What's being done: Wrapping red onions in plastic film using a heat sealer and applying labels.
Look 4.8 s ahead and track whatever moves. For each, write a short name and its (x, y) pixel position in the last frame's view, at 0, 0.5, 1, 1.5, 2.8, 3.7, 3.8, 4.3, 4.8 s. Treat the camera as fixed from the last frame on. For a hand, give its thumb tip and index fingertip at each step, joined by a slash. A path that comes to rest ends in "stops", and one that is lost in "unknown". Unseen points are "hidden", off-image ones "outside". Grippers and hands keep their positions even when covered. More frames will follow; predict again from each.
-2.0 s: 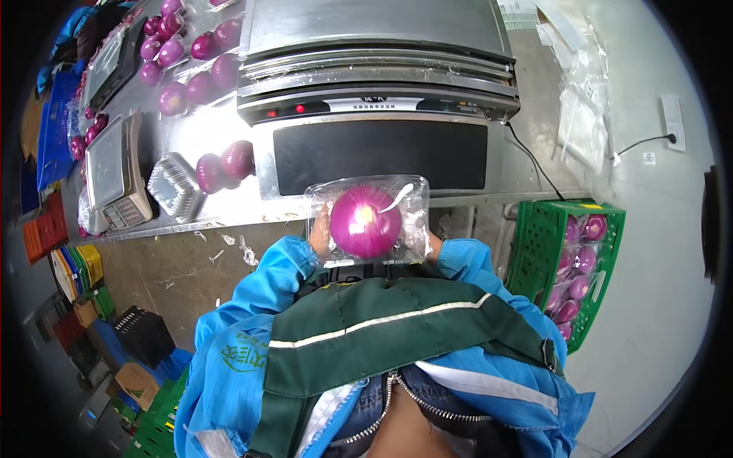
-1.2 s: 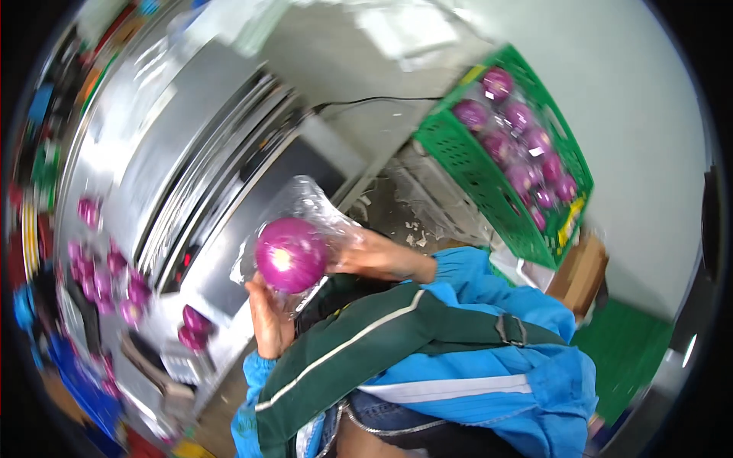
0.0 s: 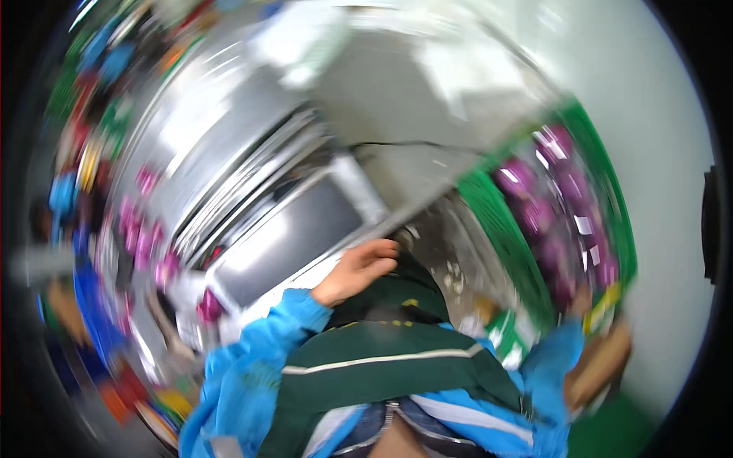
pale purple onion in clear tray: (156, 286) (156, 286) (156, 286) (156, 286) (133, 249) (187, 180) (187, 180) (187, 180) (197, 194)
clear tray with two red onions: (165, 267) (165, 267) (165, 267) (183, 259) (173, 265) stops
sheet of clear plastic film: hidden hidden hidden hidden hidden (216, 219) (216, 219) (114, 215) (195, 189)
left hand: (378, 265)/(380, 247) (266, 286)/(263, 271) (179, 292)/(180, 290) (191, 278)/(190, 271) (150, 276)/(142, 262) (193, 254)/(185, 250) (191, 254)/(182, 243) (98, 264)/(106, 262) (162, 209)/(182, 201)
right hand: (568, 259)/(566, 255) (370, 93)/(370, 83) (158, 265)/(158, 252) (180, 257)/(184, 228) (144, 255)/(123, 234) (257, 172)/(266, 163) (249, 170)/(256, 165) (140, 96)/(134, 98) (207, 160)/(213, 162)

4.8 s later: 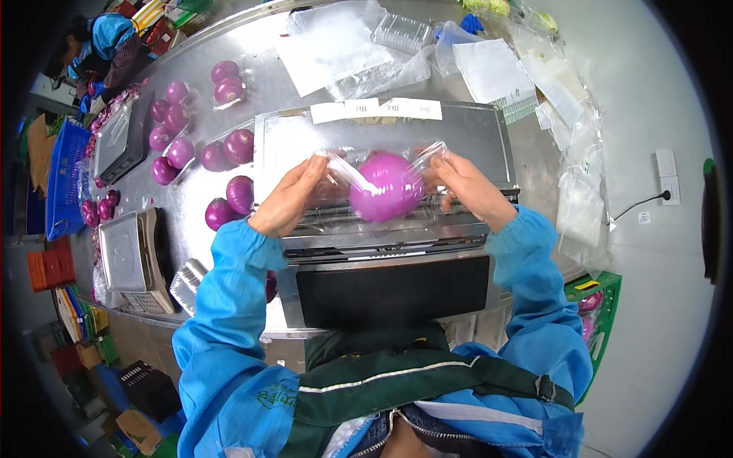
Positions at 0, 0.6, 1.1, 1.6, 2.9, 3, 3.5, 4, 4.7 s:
pale purple onion in clear tray: (386, 187) (385, 306) (385, 331) (385, 355) (555, 402) (550, 415) (525, 409) (529, 408) hidden
sheet of clear plastic film: (384, 177) (385, 299) (386, 327) (385, 348) (556, 401) (551, 414) (524, 409) (529, 408) hidden
left hand: (319, 162)/(340, 168) (330, 276)/(348, 291) (293, 313)/(306, 323) (352, 331)/(365, 324) (529, 382)/(546, 366) (536, 390)/(553, 378) (521, 387)/(549, 379) (567, 363)/(574, 353) (499, 105)/(480, 86)
right hand: (433, 168)/(418, 164) (424, 287)/(414, 286) (471, 295)/(464, 295) (392, 349)/(387, 339) (560, 415)/(561, 400) (558, 426)/(557, 415) (537, 410)/(532, 408) (549, 399)/(552, 400) (583, 300)/(583, 294)

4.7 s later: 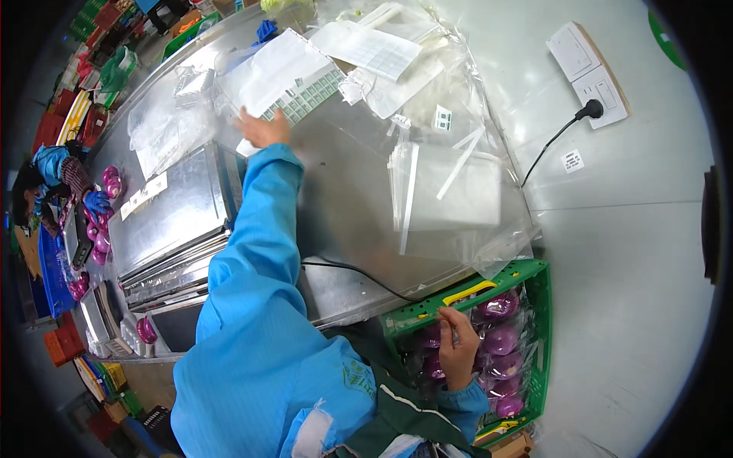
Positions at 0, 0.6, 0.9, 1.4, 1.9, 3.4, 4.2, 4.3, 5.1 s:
sheet of green labels: (284, 82) (286, 96) (366, 145) (416, 324) (390, 300) (451, 334) (451, 317) (452, 318) (456, 326)
left hand: (281, 111)/(244, 107) (283, 117)/(263, 102) (310, 200)/(295, 166) (353, 370)/(350, 334) (309, 351)/(293, 321) (399, 373)/(410, 354) (404, 358)/(413, 338) (406, 359)/(415, 339) (405, 366)/(415, 345)
right hand: (447, 322)/(446, 313) (426, 336)/(425, 329) (449, 357)/(448, 351) (481, 374)/(495, 365) (504, 356)/(504, 347) (473, 392)/(485, 386) (480, 408)/(480, 405) (477, 406)/(477, 404) (484, 405)/(492, 401)

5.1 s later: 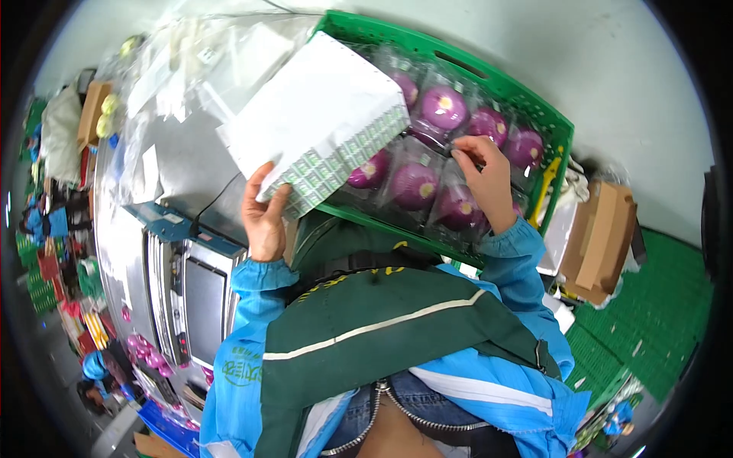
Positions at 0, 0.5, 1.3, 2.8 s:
sheet of green labels: (315, 124) (305, 128) (238, 101) hidden
left hand: (286, 190)/(270, 166) (294, 192)/(279, 166) (186, 161)/(168, 148) (269, 104)/(267, 94)
right hand: (456, 158)/(460, 145) (323, 163)/(318, 152) (519, 197)/(520, 195) (539, 200)/(537, 200)

